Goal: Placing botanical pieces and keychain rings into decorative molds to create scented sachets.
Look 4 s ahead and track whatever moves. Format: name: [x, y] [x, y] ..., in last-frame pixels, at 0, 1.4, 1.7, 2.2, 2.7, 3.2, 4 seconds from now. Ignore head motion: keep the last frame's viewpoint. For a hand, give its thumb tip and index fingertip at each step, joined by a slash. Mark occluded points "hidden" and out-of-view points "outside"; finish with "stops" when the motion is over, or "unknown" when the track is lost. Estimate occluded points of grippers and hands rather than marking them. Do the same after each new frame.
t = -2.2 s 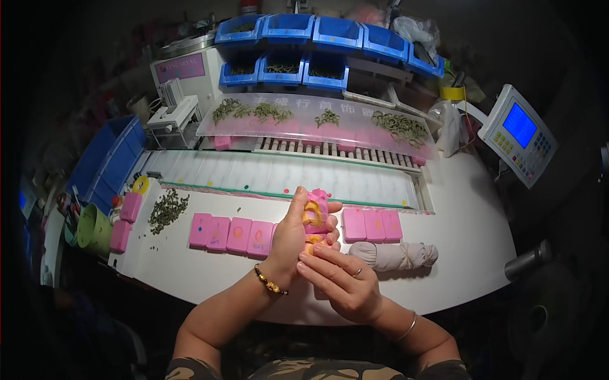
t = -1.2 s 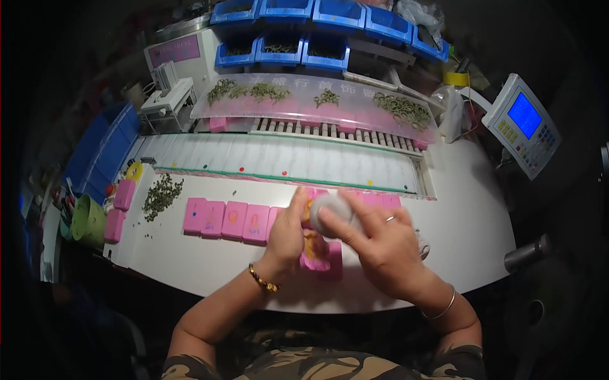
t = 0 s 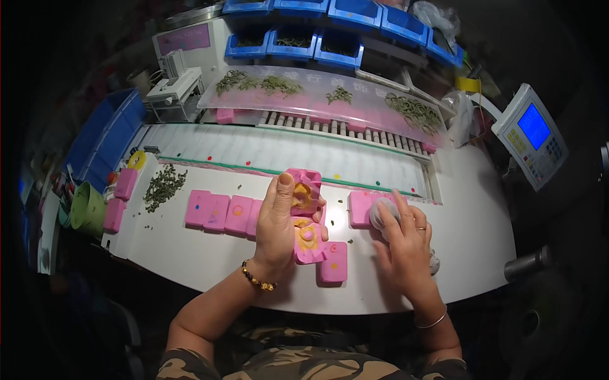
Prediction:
pink rubber mold: [306, 218] [351, 235] [336, 216] [216, 135] [190, 132] stops
left hand: [277, 174]/[308, 187] [338, 239]/[336, 221] [333, 237]/[313, 214] [219, 142]/[213, 133] [232, 120]/[227, 115] [237, 108]/[235, 102] [229, 107]/[227, 100]
right hand: [388, 239]/[385, 206] [352, 247]/[376, 216] [337, 218]/[360, 195] [337, 288]/[329, 244] [338, 286]/[331, 245] [337, 283]/[325, 243] [334, 285]/[324, 245]

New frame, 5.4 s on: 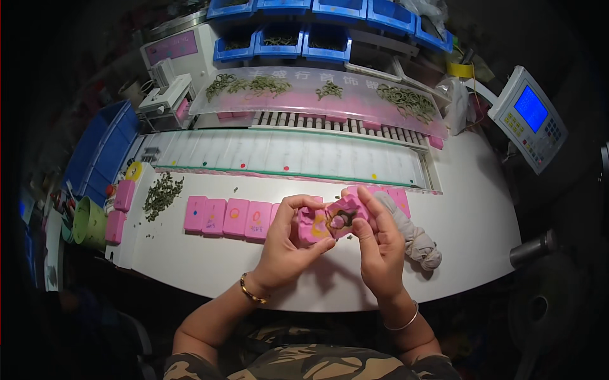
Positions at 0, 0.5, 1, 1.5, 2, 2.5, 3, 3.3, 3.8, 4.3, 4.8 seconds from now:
pink rubber mold: [331, 218] [334, 248] [309, 254] [299, 234] [311, 270] [314, 267] [313, 253] [310, 251] [312, 255] stops
dark green ring: [340, 221] [326, 230] [312, 238] [321, 224] [330, 222] [323, 224] [328, 228] [333, 236] [339, 230] [335, 228] [334, 228]
left hand: [332, 244]/[319, 201] [324, 227]/[327, 218] [311, 202]/[317, 217] [284, 184]/[288, 201] [324, 232]/[333, 233] [321, 234]/[330, 229] [317, 236]/[323, 225] [313, 237]/[324, 223] [315, 232]/[320, 220] [318, 235]/[321, 226] [318, 234]/[320, 229]
right hand: [358, 220]/[360, 190] [344, 234]/[332, 215] [321, 246]/[325, 218] [332, 235]/[343, 226] [336, 246]/[338, 246] [337, 238]/[341, 242] [349, 224]/[344, 221] [346, 225]/[335, 236] [347, 234]/[350, 227] [345, 237]/[347, 228] [343, 228]/[340, 230]

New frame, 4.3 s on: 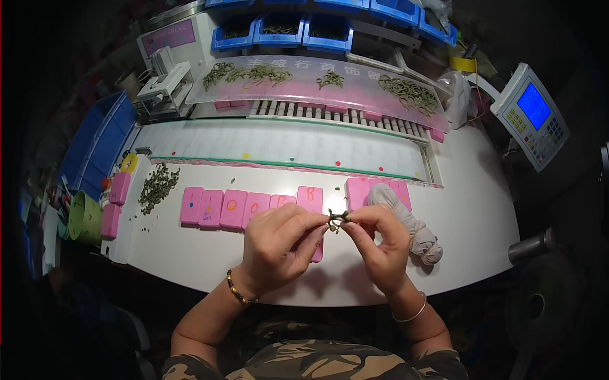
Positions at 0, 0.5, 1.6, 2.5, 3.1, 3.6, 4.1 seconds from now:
gray cloth powder bundle: [409, 224] [409, 224] [409, 224] [409, 224] [407, 222] [432, 191] [369, 237]
pink rubber mold: [316, 251] [313, 250] [356, 14] [351, 209] [313, 208] [326, 218] [329, 214]
dark green ring: [337, 220] [335, 220] outside hidden hidden hidden hidden
left hand: [319, 227]/[322, 218] [318, 226]/[321, 221] [358, 7]/[360, 23] [337, 174]/[348, 196] [302, 157]/[323, 189] [313, 170]/[334, 182] [311, 161]/[332, 168]
right hand: [346, 229]/[349, 220] [344, 221]/[341, 222] [361, 220]/[360, 215] [354, 225]/[354, 212] [377, 231]/[368, 208] [417, 204]/[427, 165] [354, 245]/[321, 224]

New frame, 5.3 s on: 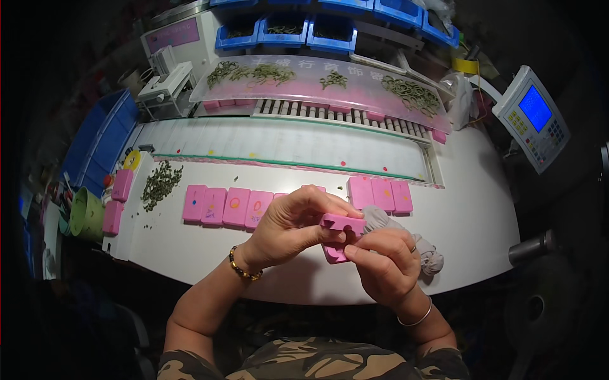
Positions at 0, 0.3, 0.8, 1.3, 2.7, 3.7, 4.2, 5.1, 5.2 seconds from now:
pink rubber mold: [341, 235] [347, 222] [337, 251] [234, 130] [161, 126] stops
pink rubber mold: [402, 197] [402, 197] [402, 197] [399, 196] [345, 243] [323, 213] [305, 245] [317, 268] [322, 254]
dark green ring: hidden hidden hidden hidden hidden hidden [307, 231] [326, 216] [328, 216]
left hand: [339, 238]/[335, 218] [337, 239]/[348, 216] [321, 269]/[333, 240] [242, 143]/[233, 136] [345, 272]/[356, 223] [326, 229]/[313, 184] [302, 192]/[308, 215] [328, 229]/[332, 232] [328, 227]/[330, 221]
right hand: [355, 252]/[348, 248] [350, 236]/[368, 221] [343, 265]/[362, 223] [388, 206]/[396, 171] [337, 267]/[349, 227] [344, 229]/[345, 204] [325, 233]/[329, 215] [336, 239]/[339, 237] [339, 233]/[340, 232]

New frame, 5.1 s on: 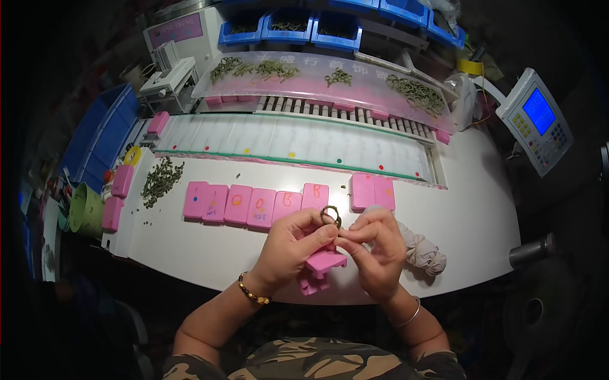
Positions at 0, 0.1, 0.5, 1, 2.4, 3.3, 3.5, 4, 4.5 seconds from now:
gray cloth powder bundle: [411, 246] [411, 246] [411, 246] [411, 246] [372, 258] [418, 248] stops
pink rubber mold: [321, 268] [326, 254] [324, 241] [300, 241] [297, 223] [339, 228] [348, 228] [351, 222] [275, 135]
left hand: [332, 228]/[336, 231] [333, 226]/[334, 221] [327, 220]/[337, 213] [324, 213]/[328, 215] [265, 194]/[290, 170] [321, 208]/[328, 209] [338, 226]/[338, 209] [339, 222]/[336, 204] [280, 148]/[269, 136]
right hand: [341, 239]/[344, 237] [344, 233]/[345, 232] [352, 225]/[350, 204] [413, 60]/[411, 57] [356, 271]/[324, 252] [358, 251]/[350, 241] [357, 239]/[355, 236] [355, 225]/[371, 205] [341, 214]/[352, 186]

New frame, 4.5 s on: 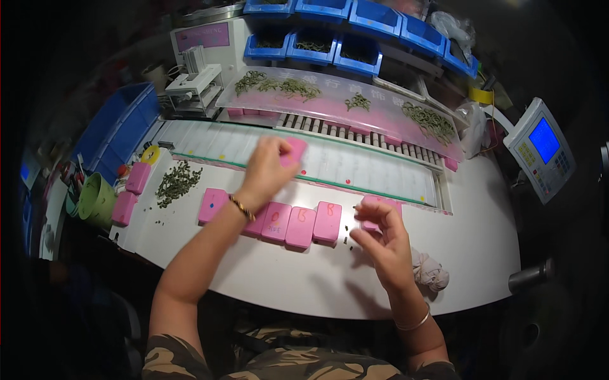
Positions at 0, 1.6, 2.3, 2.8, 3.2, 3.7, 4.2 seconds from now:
pink rubber mold: [292, 152] [183, 125] stops
pink rubber mold: hidden [351, 245] [331, 258] [317, 234] [327, 282] [334, 254] [326, 263]
dark green ring: hidden [360, 256] [334, 245] [343, 243] [348, 236] [347, 237] hidden
left hand: [295, 165]/[286, 152] [342, 268]/[346, 211] [330, 209]/[346, 228] [304, 187]/[319, 207] [348, 242]/[353, 251] [333, 236]/[346, 229] [344, 246]/[344, 246]
right hand: [351, 232]/[363, 206] [367, 264]/[371, 218] [328, 273]/[340, 216] [353, 251]/[361, 243] [356, 258]/[365, 261] [351, 250]/[355, 235] [396, 155]/[395, 156]

